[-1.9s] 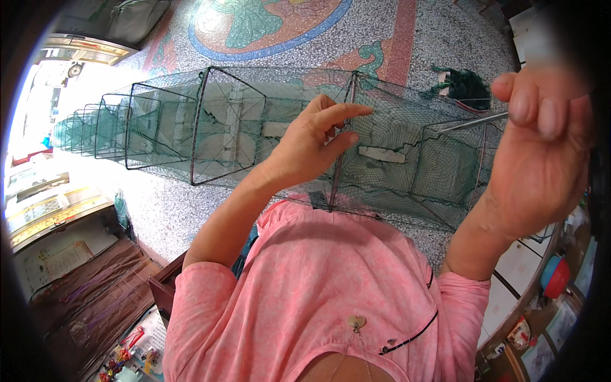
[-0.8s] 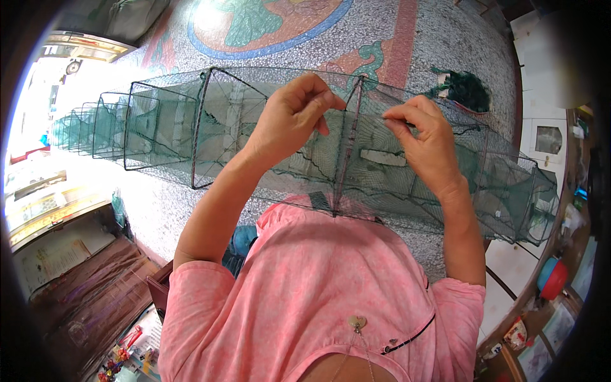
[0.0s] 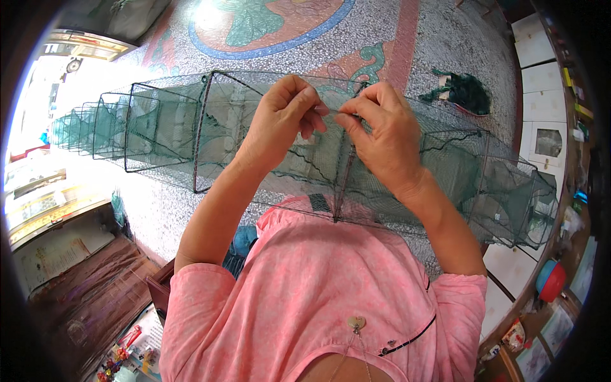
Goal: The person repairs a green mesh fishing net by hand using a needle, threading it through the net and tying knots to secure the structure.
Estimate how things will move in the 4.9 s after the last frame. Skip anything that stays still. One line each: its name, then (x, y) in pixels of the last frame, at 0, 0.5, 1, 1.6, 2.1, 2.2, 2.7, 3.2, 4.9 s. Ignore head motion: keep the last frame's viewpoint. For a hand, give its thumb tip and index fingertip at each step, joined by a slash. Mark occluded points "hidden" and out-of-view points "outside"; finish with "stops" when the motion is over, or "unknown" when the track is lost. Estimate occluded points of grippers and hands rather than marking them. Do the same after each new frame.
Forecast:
netting needle: (336, 113) hidden hidden (376, 113) (346, 101) (343, 103) (499, 58) (568, 145) (342, 80)
left hand: (313, 88)/(315, 99) (353, 122)/(351, 116) (341, 88)/(345, 97) (334, 83)/(335, 96) (309, 74)/(314, 85) (311, 75)/(316, 88) (349, 101)/(346, 97) (358, 92)/(358, 95) (332, 55)/(333, 63)

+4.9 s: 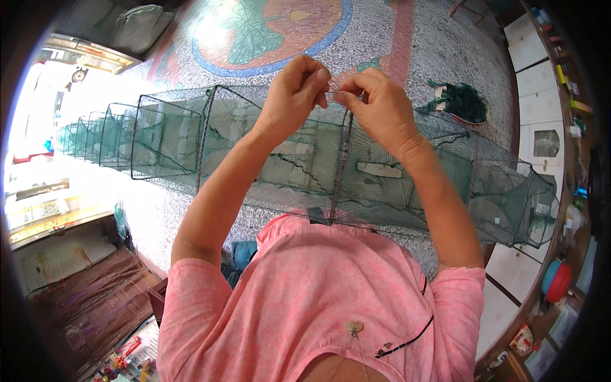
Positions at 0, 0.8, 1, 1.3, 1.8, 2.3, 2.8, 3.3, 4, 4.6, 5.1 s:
netting needle: (334, 93) (478, 75) (520, 79) (382, 109) (369, 111) (359, 109) (360, 111) (344, 92) (484, 17) (374, 112) (364, 110)
left hand: (323, 70)/(325, 77) (356, 110)/(365, 104) (352, 84)/(351, 91) (342, 58)/(344, 69) (346, 87)/(345, 92) (344, 96)/(343, 93) (343, 99)/(342, 96) (323, 71)/(326, 77) (358, 99)/(360, 94) (334, 67)/(338, 75) (346, 86)/(345, 91)

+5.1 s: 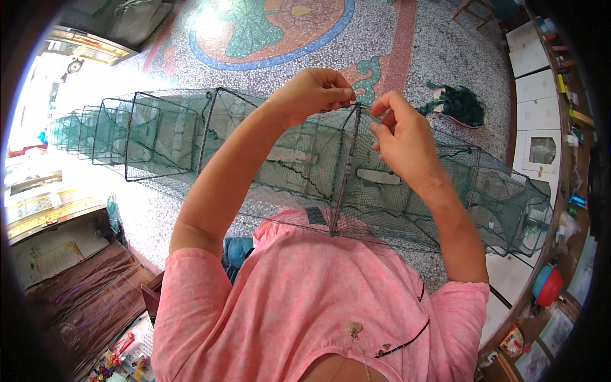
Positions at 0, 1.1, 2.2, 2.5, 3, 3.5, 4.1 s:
netting needle: (370, 116) hidden (366, 107) (360, 105) (310, 113) (496, 65) (396, 123)
left hand: (352, 90)/(351, 95) (347, 95)/(353, 90) (332, 123)/(343, 120) (332, 130)/(340, 129) (336, 140)/(339, 128) (358, 140)/(372, 103) (362, 65)/(362, 73)
right hand: (375, 124)/(376, 114) outside (377, 108)/(374, 105) (366, 105)/(362, 98) (322, 110)/(325, 103) (522, 49)/(509, 50) (408, 133)/(410, 126)

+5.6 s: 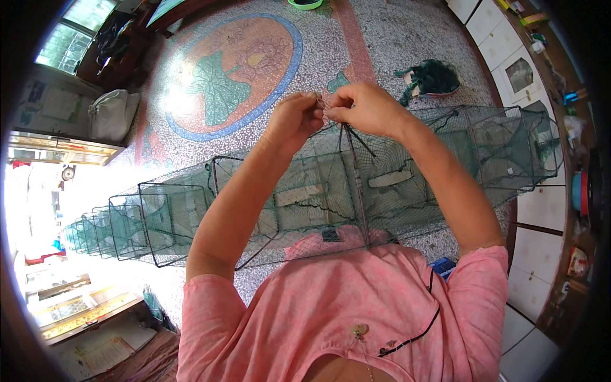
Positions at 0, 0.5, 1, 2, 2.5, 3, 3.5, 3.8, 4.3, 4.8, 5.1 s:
netting needle: (351, 132) (403, 44) (384, 77) (357, 122) (340, 98) (366, 119) (388, 139) (378, 136) (364, 121) (366, 105) (439, 41)
left hand: (315, 94)/(319, 99) (345, 108)/(351, 118) (338, 98)/(339, 112) (338, 101)/(346, 109) (327, 86)/(333, 93) (359, 120)/(361, 122) (347, 88)/(350, 97) (351, 83)/(352, 90) (353, 98)/(355, 102) (340, 74)/(347, 81) (361, 105)/(369, 101)
right hand: (331, 112)/(335, 111) outside (466, 72)/(463, 77) (366, 131)/(365, 119) (337, 89)/(343, 85) unknown

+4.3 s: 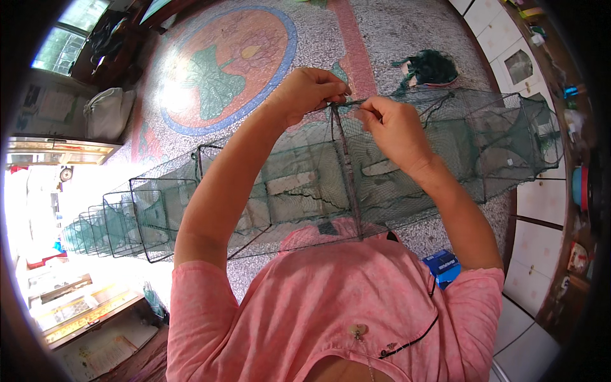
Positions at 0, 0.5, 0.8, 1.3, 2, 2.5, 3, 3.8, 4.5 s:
netting needle: (355, 108) (355, 91) (426, 12) (388, 106) (365, 111) (368, 103) (480, 19) (387, 120) (374, 106)
left hand: (343, 85)/(345, 89) (327, 60)/(335, 67) (350, 92)/(359, 88) (350, 73)/(350, 80) (354, 82)/(354, 86) (350, 63)/(353, 71) (364, 85)/(367, 85) (363, 70)/(363, 77) (365, 71)/(364, 78)
right hand: (361, 114)/(367, 114) (348, 85)/(357, 87) outside (402, 108)/(401, 104) (370, 117)/(378, 121) (364, 91)/(371, 90) unknown

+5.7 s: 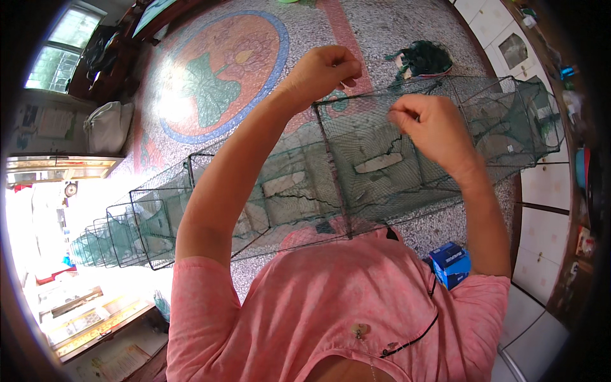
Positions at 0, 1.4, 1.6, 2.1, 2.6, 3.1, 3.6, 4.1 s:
netting needle: (387, 111) (370, 94) (367, 66) (456, 70) (388, 113) (377, 98) (373, 71) (442, 31)
left hand: (358, 66)/(358, 72) (350, 57)/(352, 63) (357, 71)/(359, 69) (369, 79)/(370, 81) (368, 68)/(368, 75) (367, 78)/(366, 84) (355, 60)/(358, 67) (373, 92)/(375, 91)
right hand: (393, 115)/(398, 115) (363, 83)/(369, 82) (374, 36)/(367, 38) (454, 35)/(442, 34) (393, 115)/(400, 115) (379, 103)/(387, 106) (370, 83)/(379, 83) (458, 9)/(445, 11)

